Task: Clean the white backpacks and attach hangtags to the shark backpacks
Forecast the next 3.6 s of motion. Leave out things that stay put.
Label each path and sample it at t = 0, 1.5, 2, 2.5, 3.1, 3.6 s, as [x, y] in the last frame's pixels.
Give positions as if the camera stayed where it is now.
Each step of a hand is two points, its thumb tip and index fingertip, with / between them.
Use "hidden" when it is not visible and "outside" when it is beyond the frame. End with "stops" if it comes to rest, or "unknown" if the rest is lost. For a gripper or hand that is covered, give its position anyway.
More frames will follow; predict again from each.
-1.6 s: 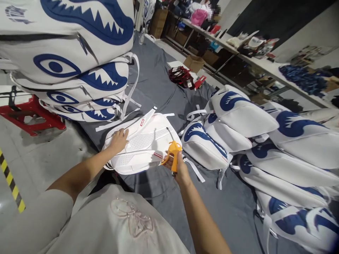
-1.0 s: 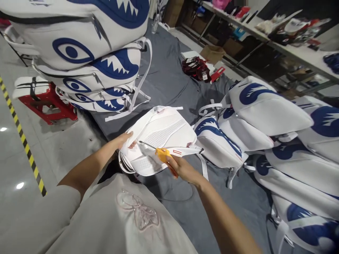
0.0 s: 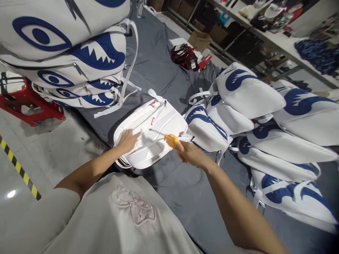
white shark backpack: [151, 134] [156, 134] [161, 136] [163, 133] stops
orange air blow gun: [174, 143] [167, 186] [155, 173] [165, 171] [168, 182] [159, 200]
left hand: [136, 140]/[140, 133] [131, 131]/[131, 133] [136, 134]/[140, 142] [135, 134]/[147, 140] [135, 133]/[147, 139] [148, 148]/[143, 140]
right hand: [178, 138]/[178, 148] [167, 190]/[167, 195] [154, 178]/[156, 179] [161, 171]/[165, 174] [169, 189]/[167, 189] [160, 206]/[159, 207]

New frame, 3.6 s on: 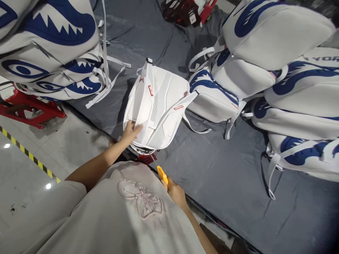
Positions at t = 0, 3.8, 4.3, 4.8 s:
white shark backpack: [156, 108] [166, 116] [144, 107] [147, 110]
orange air blow gun: [163, 176] hidden [174, 126] [162, 146]
left hand: [143, 127]/[138, 121] [190, 146]/[183, 143] [164, 112]/[158, 111] [169, 111]/[161, 112]
right hand: [164, 182]/[164, 183] [161, 126]/[153, 131] [172, 130]/[176, 134] [159, 151]/[163, 151]

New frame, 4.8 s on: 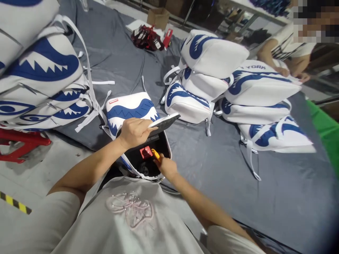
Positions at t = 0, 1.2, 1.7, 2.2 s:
white shark backpack: [138, 129] [145, 133] [139, 131] [137, 131]
orange air blow gun: [157, 155] [151, 151] [150, 154] [182, 155]
left hand: [157, 128]/[150, 128] [148, 123]/[143, 122] [142, 122]/[138, 122] [141, 121]/[137, 121]
right hand: [155, 160]/[159, 159] [149, 154]/[151, 153] [149, 158]/[152, 156] [179, 155]/[177, 162]

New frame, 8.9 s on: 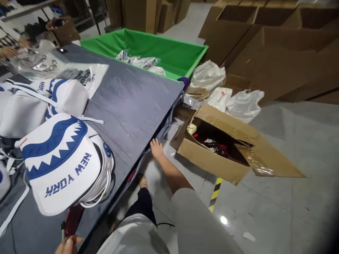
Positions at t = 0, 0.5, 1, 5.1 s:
orange air blow gun: hidden [84, 199] [88, 203] [45, 240]
right hand: [149, 149]/[149, 143] [161, 151]/[162, 151] [159, 150]/[162, 149] outside/[6, 216]

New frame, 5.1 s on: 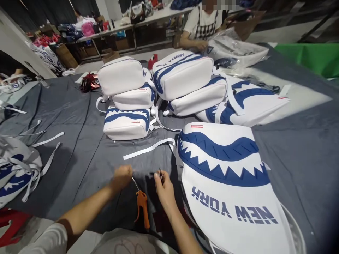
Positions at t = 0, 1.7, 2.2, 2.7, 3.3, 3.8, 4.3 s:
small red thread snips: [161, 176] hidden [149, 134] [156, 139] [155, 140] [154, 132] [153, 131]
left hand: [137, 169]/[132, 174] [153, 124]/[151, 125] [156, 122]/[153, 124] [157, 131]/[156, 134] [153, 121]/[153, 121] [154, 106]/[151, 109] [155, 108]/[152, 110]

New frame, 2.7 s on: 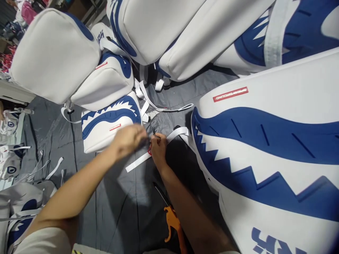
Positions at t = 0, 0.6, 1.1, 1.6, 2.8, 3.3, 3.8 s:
small red thread snips: [153, 139] [153, 142] [146, 131] [144, 129] [146, 129] [148, 146] [151, 137]
left hand: [144, 135]/[147, 139] [140, 114]/[140, 113] [128, 92]/[125, 99] [131, 94]/[128, 100] [133, 96]/[130, 100] [142, 118]/[140, 116] [116, 99]/[119, 104]
right hand: [153, 136]/[155, 136] [152, 136]/[155, 136] [144, 126]/[144, 125] [143, 125]/[143, 125] [148, 122]/[149, 121] [152, 137]/[153, 134] [147, 136]/[149, 134]

